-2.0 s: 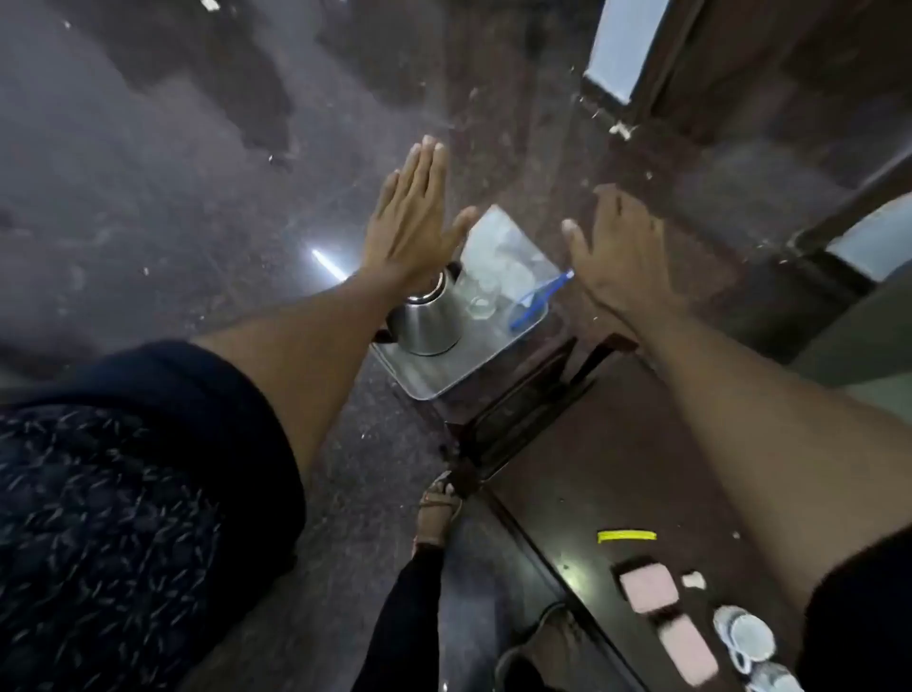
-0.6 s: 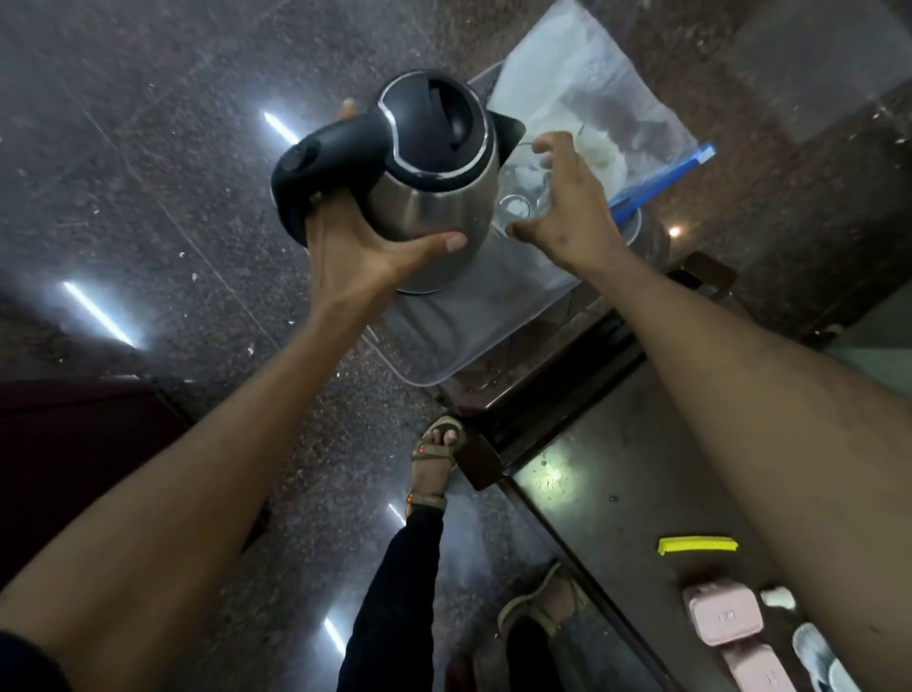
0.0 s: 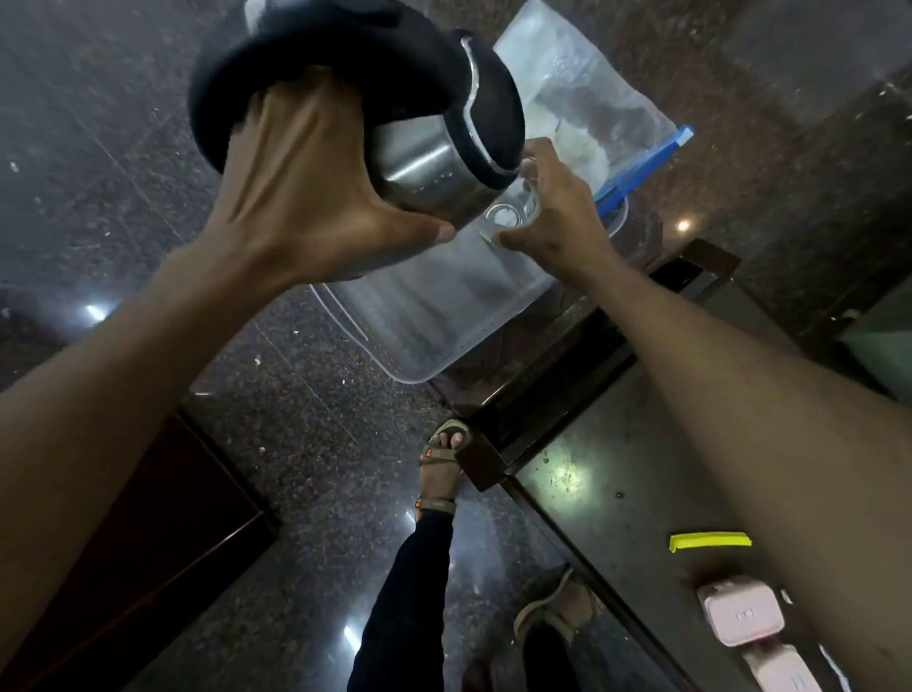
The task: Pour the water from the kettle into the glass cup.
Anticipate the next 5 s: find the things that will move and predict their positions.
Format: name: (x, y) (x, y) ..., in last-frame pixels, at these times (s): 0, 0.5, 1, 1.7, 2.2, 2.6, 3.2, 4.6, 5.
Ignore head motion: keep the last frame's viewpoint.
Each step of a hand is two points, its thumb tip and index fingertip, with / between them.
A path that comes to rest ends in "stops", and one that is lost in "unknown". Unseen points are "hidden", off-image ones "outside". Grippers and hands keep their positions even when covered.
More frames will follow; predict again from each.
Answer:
steel electric kettle: (385, 136) (383, 162) (376, 142) (360, 131) (354, 128) (353, 125) (344, 127) (389, 194) (386, 202)
clear drinking glass: (510, 204) (509, 221) (505, 219) (505, 212) (505, 213) (504, 213) (505, 211) (512, 204) (534, 207)
left hand: (458, 219)/(375, 132) (472, 228)/(442, 86) (454, 213)/(421, 67) (432, 212)/(414, 63) (414, 189)/(408, 87) (419, 178)/(418, 89) (414, 190)/(406, 96) (445, 221)/(348, 200) (497, 295)/(437, 235)
right hand: (493, 241)/(518, 159) (488, 248)/(509, 171) (484, 246)/(507, 169) (487, 250)/(509, 169) (488, 249)/(511, 170) (488, 249)/(513, 168) (489, 250)/(510, 170) (494, 244)/(525, 166) (508, 247)/(546, 165)

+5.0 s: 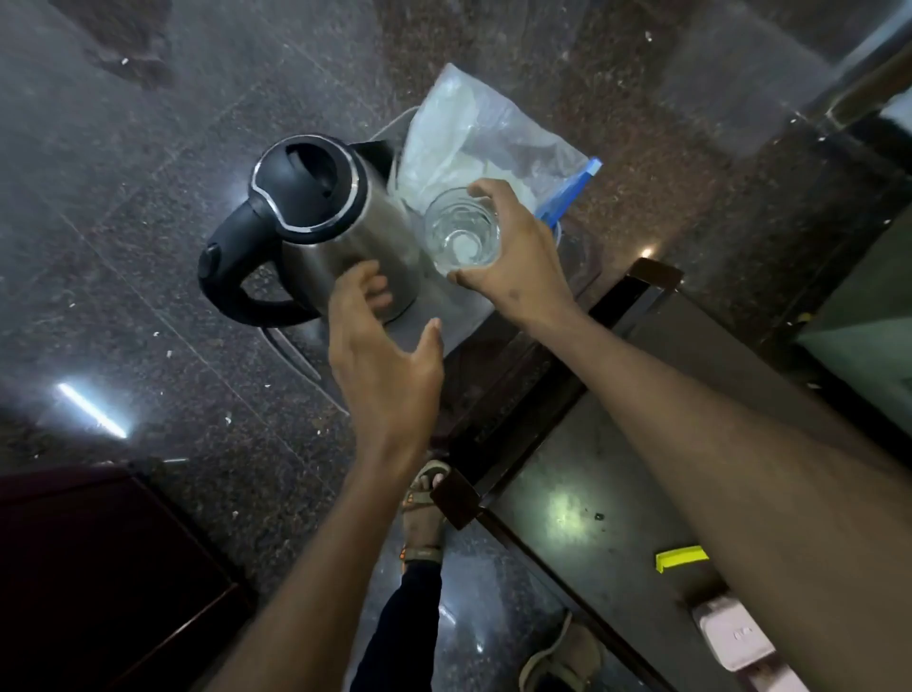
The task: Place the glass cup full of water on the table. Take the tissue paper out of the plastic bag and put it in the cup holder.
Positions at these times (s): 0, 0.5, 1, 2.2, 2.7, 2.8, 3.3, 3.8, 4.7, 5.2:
clear drinking glass: (463, 233) (684, 279) (898, 466) (889, 509) stops
clear zip bag with blue seal: (492, 150) (492, 150) (492, 150) (492, 150) (492, 150) (492, 150) (492, 150) (468, 167) (705, 207) (714, 450)
left hand: (436, 318)/(370, 265) (720, 338)/(719, 263) (899, 520)/outside (863, 519)/(911, 463) outside outside (705, 236)/(720, 134) (511, 219)/(474, 163) (746, 223)/(691, 145) (712, 430)/(717, 367)
right hand: (446, 273)/(474, 195) (680, 323)/(758, 228) (908, 515)/outside (905, 563)/outside outside outside (773, 238)/(866, 159) (511, 202)/(537, 163) (783, 214)/(777, 213) (783, 455)/(763, 446)

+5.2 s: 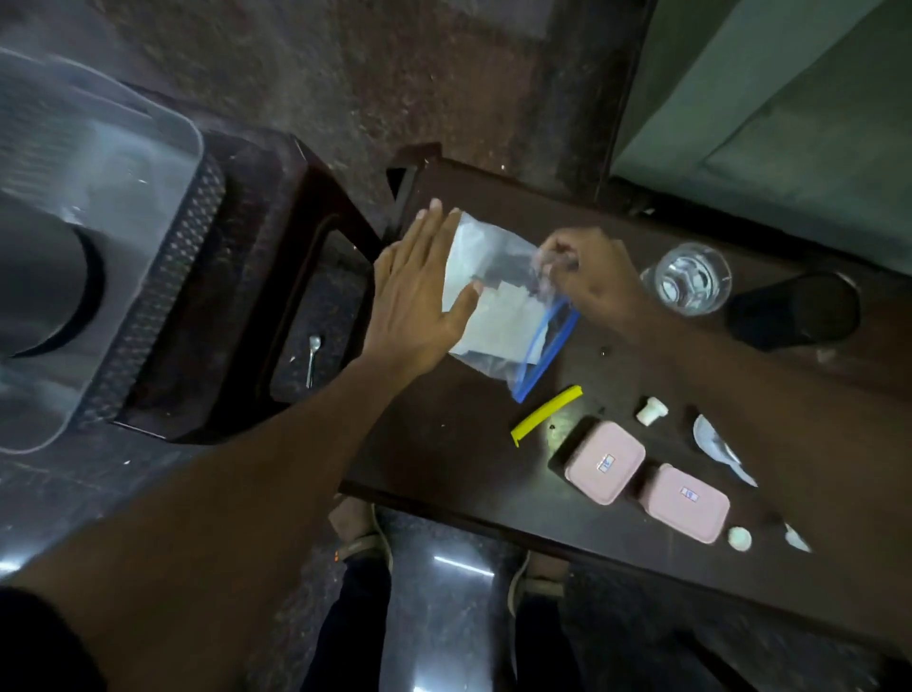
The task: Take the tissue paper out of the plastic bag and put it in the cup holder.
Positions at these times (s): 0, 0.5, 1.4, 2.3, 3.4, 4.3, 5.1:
white tissue paper: (502, 321) (506, 326) (513, 334) (523, 329) (587, 332) (901, 314) (862, 320)
left hand: (473, 278)/(447, 210) (471, 286)/(469, 234) (445, 303)/(425, 247) (445, 317)/(417, 259) (444, 315)/(422, 258) (837, 341)/(862, 295) (837, 359)/(857, 315)
right hand: (558, 272)/(541, 273) (481, 295)/(497, 253) (579, 353)/(570, 337) (526, 324)/(540, 318) (614, 334)/(616, 308) outside (887, 322)/(861, 300)

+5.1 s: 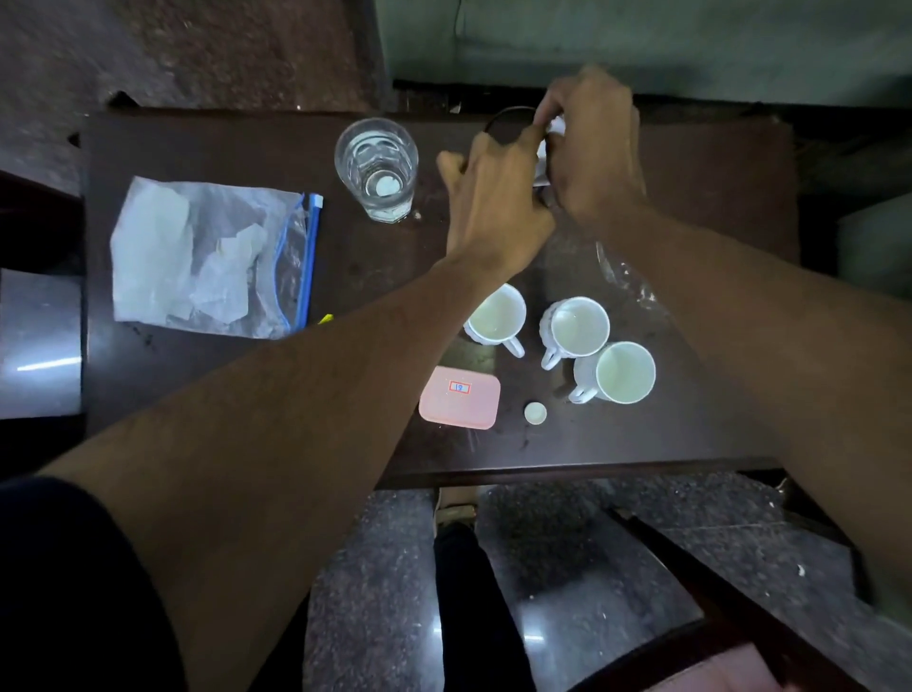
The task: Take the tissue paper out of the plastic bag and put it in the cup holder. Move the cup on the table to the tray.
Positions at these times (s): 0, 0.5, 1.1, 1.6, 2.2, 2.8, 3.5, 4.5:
white cup with handle: (494, 315) (494, 315) (494, 315) (494, 315) (494, 315) (494, 315) (504, 313) outside
white cup with handle: (576, 328) (576, 328) (576, 328) (576, 328) (576, 328) (576, 328) (565, 330) (29, 119)
left hand: (528, 199)/(542, 145) (486, 258)/(488, 184) (251, 311)/(240, 263) (248, 278)/(228, 234) (286, 344)/(279, 294) (318, 395)/(317, 324) (491, 356)/(494, 274) outside
right hand: (566, 143)/(542, 127) (626, 196)/(623, 176) (563, 313)/(553, 274) (563, 308)/(552, 266) (437, 384)/(416, 346) (431, 410)/(416, 364) (582, 370)/(580, 295) (44, 173)/(17, 76)

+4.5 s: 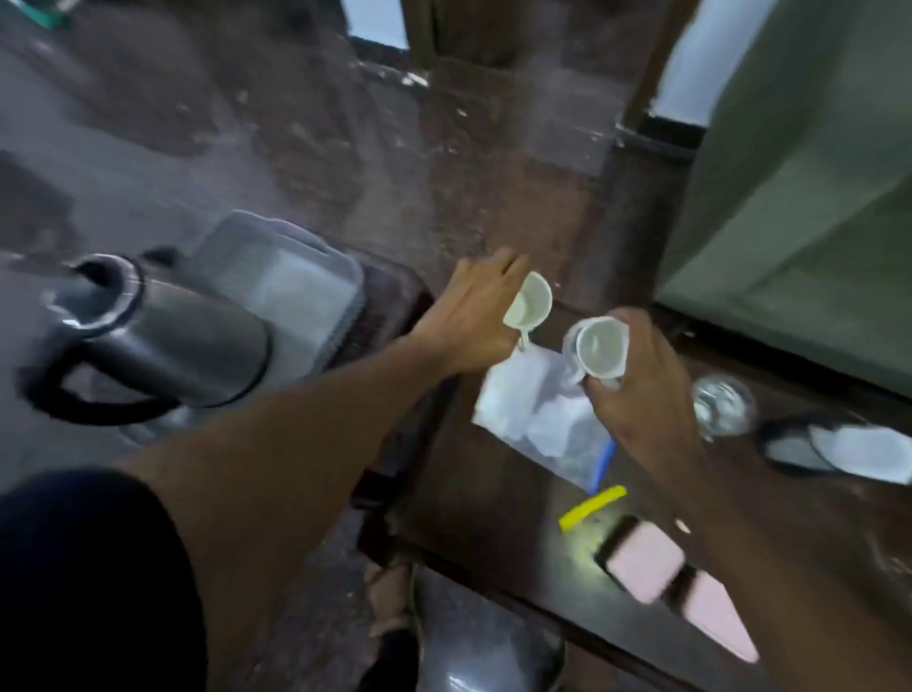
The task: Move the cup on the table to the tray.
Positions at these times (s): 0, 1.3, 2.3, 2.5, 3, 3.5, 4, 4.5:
white cup with handle: (526, 302) (237, 254) hidden hidden hidden hidden (226, 249) (226, 249)
white cup with handle: (598, 348) (245, 261) hidden hidden hidden hidden (242, 256) hidden
white cup with handle: (889, 665) (889, 665) (889, 665) (889, 665) (880, 662) (846, 546) (386, 236) (310, 276)
left hand: (513, 331)/(521, 282) (223, 275)/(248, 231) (834, 513)/(866, 461) (905, 645)/outside (831, 664)/(883, 628) (800, 551)/(834, 510) (366, 261)/(371, 220) (287, 287)/(303, 242)
right hand: (589, 375)/(607, 329) (275, 298)/(265, 239) outside outside (847, 682)/(905, 671) (815, 562)/(857, 535) (368, 266)/(397, 216) (300, 305)/(315, 246)

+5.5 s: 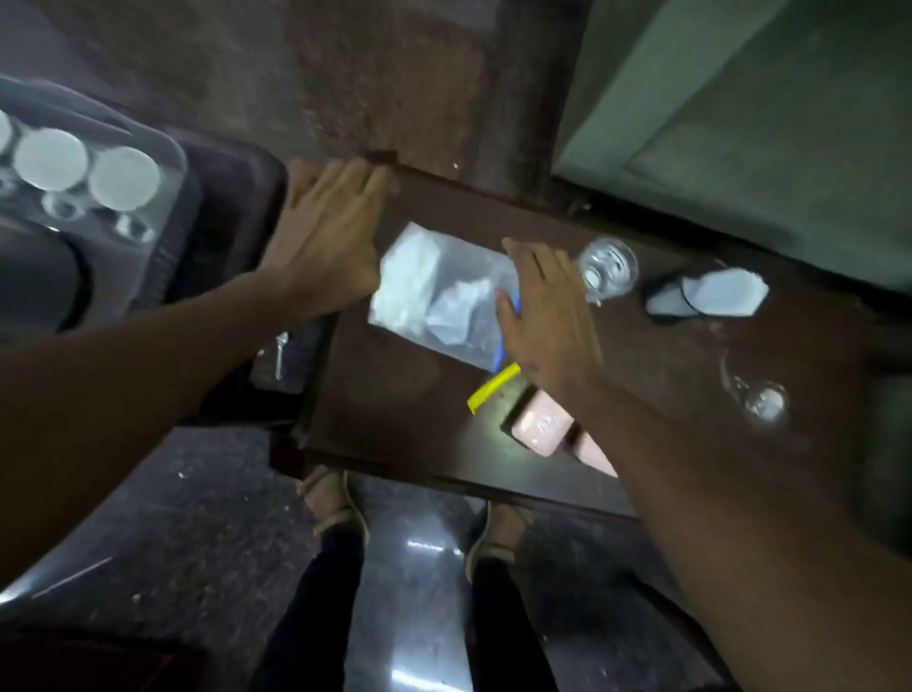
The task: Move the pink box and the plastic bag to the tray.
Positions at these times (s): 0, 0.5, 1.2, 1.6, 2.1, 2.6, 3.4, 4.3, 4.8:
clear zip bag with blue seal: (445, 295) (445, 295) (445, 295) (445, 295) (445, 295) (445, 295) (451, 294) (432, 273) (420, 280)
pink lidded box: (542, 422) (564, 428) (507, 339) (89, 254) (52, 345) (89, 303) (456, 409) stops
left hand: (370, 249)/(382, 200) (557, 462)/(551, 389) (498, 378)/(483, 318) (120, 313)/(62, 243) (78, 378)/(24, 340) (121, 350)/(39, 298) (436, 380)/(407, 330) (393, 299)/(356, 263) (404, 301)/(366, 259)
right hand: (503, 292)/(515, 245) (619, 463)/(630, 422) (522, 363)/(521, 314) (167, 258)/(117, 192) (103, 336)/(60, 315) (139, 288)/(107, 246) (493, 314)/(522, 290) (403, 285)/(387, 248) (452, 235)/(462, 221)

